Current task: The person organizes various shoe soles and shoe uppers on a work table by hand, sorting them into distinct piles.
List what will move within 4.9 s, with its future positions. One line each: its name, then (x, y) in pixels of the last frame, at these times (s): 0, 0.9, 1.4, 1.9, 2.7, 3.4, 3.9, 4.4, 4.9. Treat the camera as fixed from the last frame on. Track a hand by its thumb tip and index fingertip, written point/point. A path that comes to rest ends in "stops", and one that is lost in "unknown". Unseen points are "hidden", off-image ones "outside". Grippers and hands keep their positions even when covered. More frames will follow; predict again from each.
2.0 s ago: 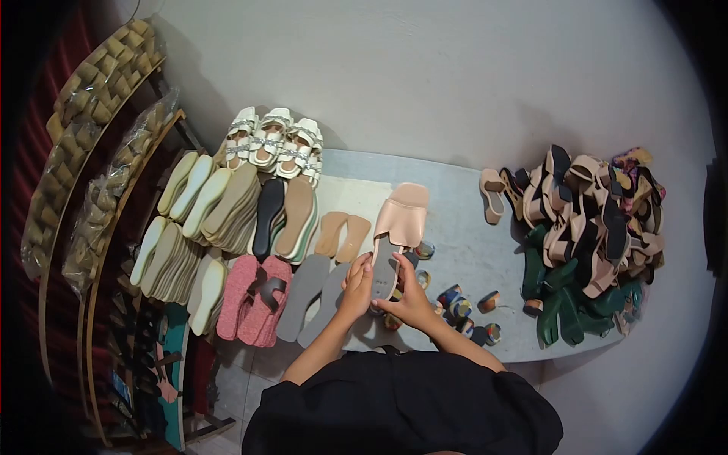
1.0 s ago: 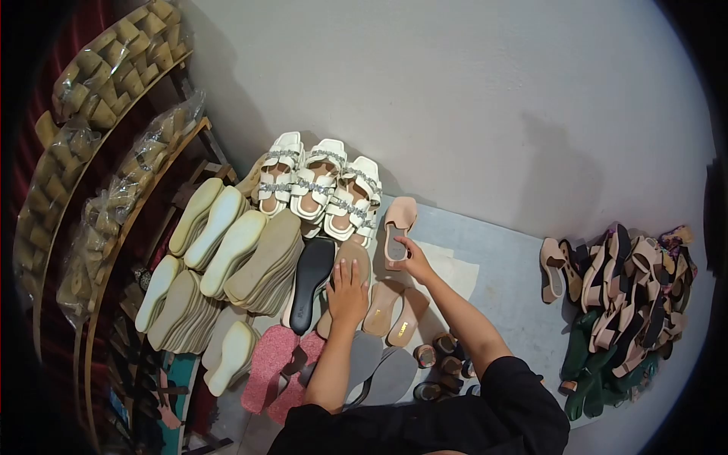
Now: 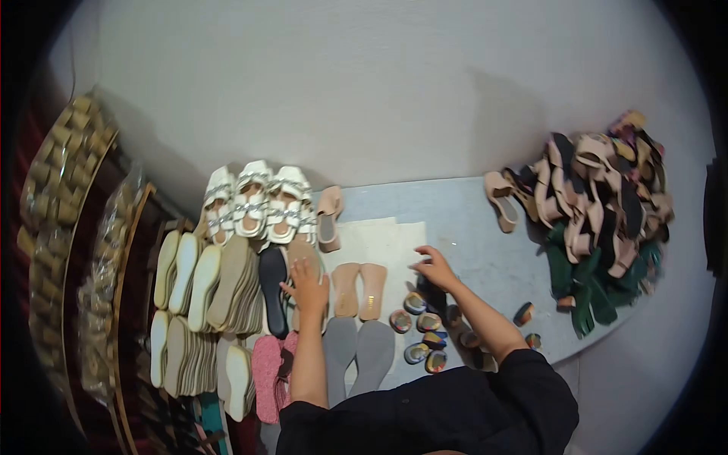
pink mule with grey insole: (499, 200) (499, 200) (502, 198) (518, 259) (420, 296) (374, 235) (330, 204) (325, 203) (324, 210)
left hand: (324, 277)/(304, 260) (407, 288)/(403, 282) (402, 303)/(397, 294) (437, 332)/(418, 304) (439, 348)/(382, 324) (397, 280)/(346, 259) (349, 232)/(313, 213) (343, 228)/(309, 211) (341, 311)/(310, 295)
right hand: (415, 266)/(417, 250) (509, 236)/(517, 222) (505, 212)/(514, 200) (546, 276)/(558, 229) (465, 295)/(477, 249) (417, 288)/(421, 253) (408, 289)/(408, 270) (423, 298)/(422, 283) (431, 316)/(427, 305)

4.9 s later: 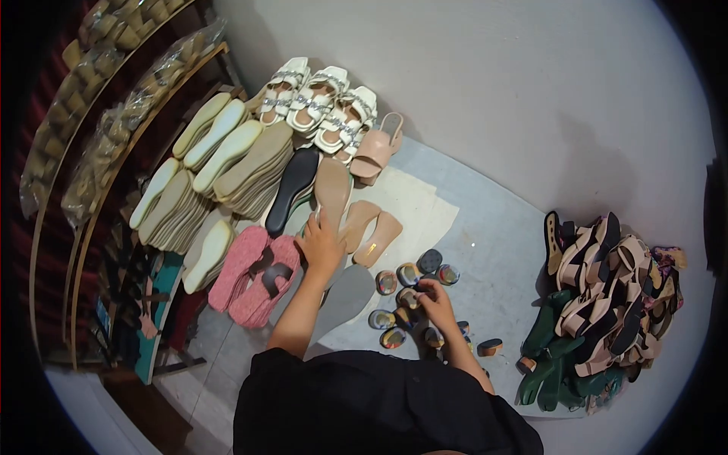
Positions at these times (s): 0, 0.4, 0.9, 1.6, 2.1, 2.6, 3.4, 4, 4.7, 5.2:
pink mule with yellow insole: (606, 235) (606, 235) (606, 235) (606, 235) (605, 241) (597, 272) (489, 284) (481, 292) stops
pink mule with grey insole: hidden hidden hidden hidden hidden (629, 291) (629, 291) (629, 291) (627, 282) (574, 364)
left hand: (341, 242)/(323, 211) (323, 238)/(313, 216) (354, 243)/(346, 232) (485, 339)/(493, 323) (462, 311)/(465, 300) (493, 328)/(499, 319) (498, 315)/(494, 310) (485, 315)/(485, 302) (486, 315)/(489, 308) (493, 339)/(512, 305)
right hand: (417, 296)/(420, 283) (445, 303)/(448, 290) (477, 335)/(471, 336) (552, 359)/(575, 347) (597, 269)/(610, 265) (613, 318)/(608, 304) (515, 345)/(516, 333) (582, 299)/(591, 285) (607, 270)/(609, 267) (589, 333)/(587, 331)

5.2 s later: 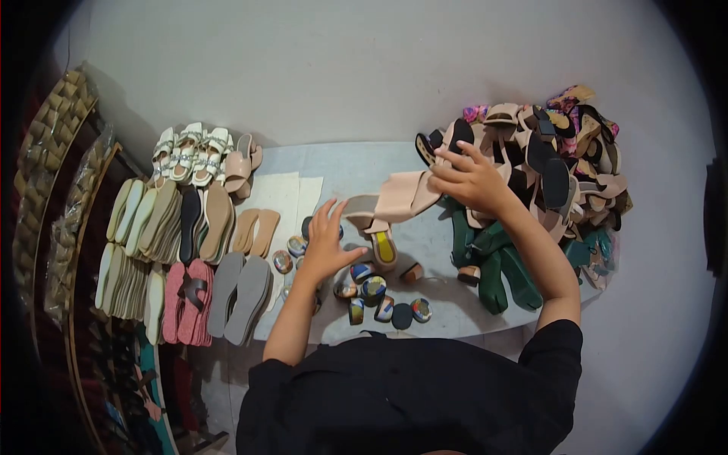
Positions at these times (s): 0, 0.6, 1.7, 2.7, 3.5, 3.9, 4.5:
pink mule with grey insole: (395, 200) (338, 243) (339, 252) (418, 240) (421, 235) (418, 243) (418, 243)
pink mule with grey insole: (455, 139) (455, 139) (457, 141) (460, 202) (444, 226) stops
pink mule with grey insole: hidden hidden hidden (436, 153) (432, 152) (432, 158) (395, 192)
left hand: (360, 248)/(345, 205) (348, 263)/(329, 260) (340, 270)/(328, 257) (416, 251)/(408, 234) (421, 250)/(422, 233) (369, 241)/(370, 228) (346, 221)/(338, 183)
right hand: (448, 183)/(440, 181) (413, 246)/(419, 223) (446, 165)/(459, 154) (488, 231)/(474, 222) (432, 167)/(442, 160) (430, 168)/(437, 163) (399, 170)/(391, 172)

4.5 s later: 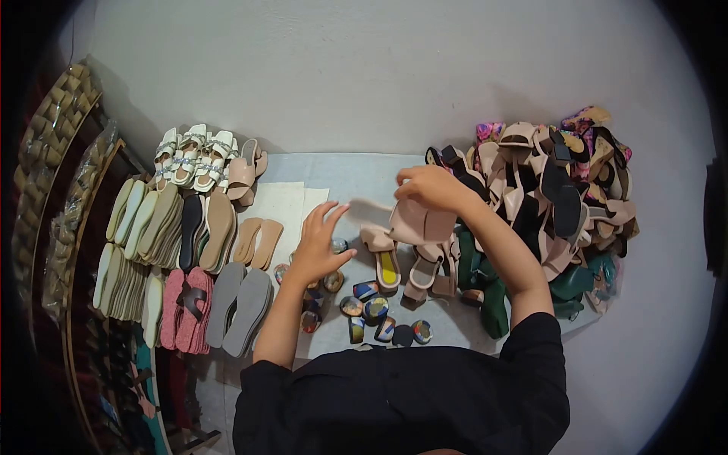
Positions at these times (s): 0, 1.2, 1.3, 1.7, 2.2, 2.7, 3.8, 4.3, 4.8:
pink mule with grey insole: (423, 271) (423, 271) (428, 262) (427, 262) (457, 262) stops
pink mule with grey insole: (447, 271) (447, 271) (447, 271) (447, 271) (449, 249) (458, 293) stops
pink mule with grey insole: (405, 220) (399, 252) (410, 249) (408, 254) (382, 251) (444, 249) (472, 272) stops
pink mule with grey insole: (560, 154) (560, 154) (560, 154) (560, 154) (560, 154) (560, 154) (572, 151) (577, 149) (582, 170)
pink mule with grey insole: (518, 136) (518, 136) (518, 136) (518, 136) (518, 136) (518, 136) (518, 136) (518, 136) (528, 120)
left hand: (352, 247)/(345, 208) (387, 274)/(392, 267) (398, 267)/(403, 261) (391, 267)/(398, 262) (370, 271)/(374, 263) (426, 265)/(427, 253) (473, 223)/(475, 213) (515, 150)/(513, 133) (513, 130)/(518, 126)
right hand: (410, 196)/(401, 197) (420, 298)/(430, 277) (428, 294)/(440, 273) (432, 286)/(439, 266) (430, 280)/(448, 266) (449, 298)/(456, 284) (600, 149)/(601, 149) (605, 153)/(615, 147) (600, 163)/(617, 157)

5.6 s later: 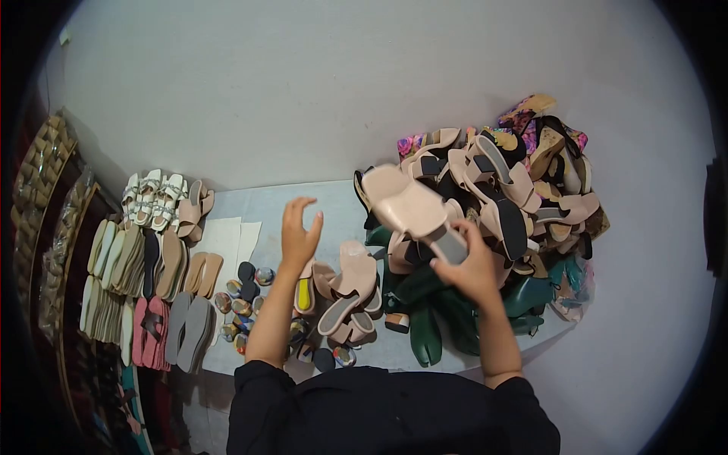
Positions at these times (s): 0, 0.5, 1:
pink mule with grey insole: (416, 214) (373, 285) (373, 287)
pink mule with black sole: (437, 226) (437, 226) (471, 209)
left hand: (317, 215)/(312, 201) (379, 277)/(365, 254) (380, 262)/(392, 266)
right hand: (438, 263)/(454, 227) (423, 268)/(430, 248) (457, 236)/(483, 187)

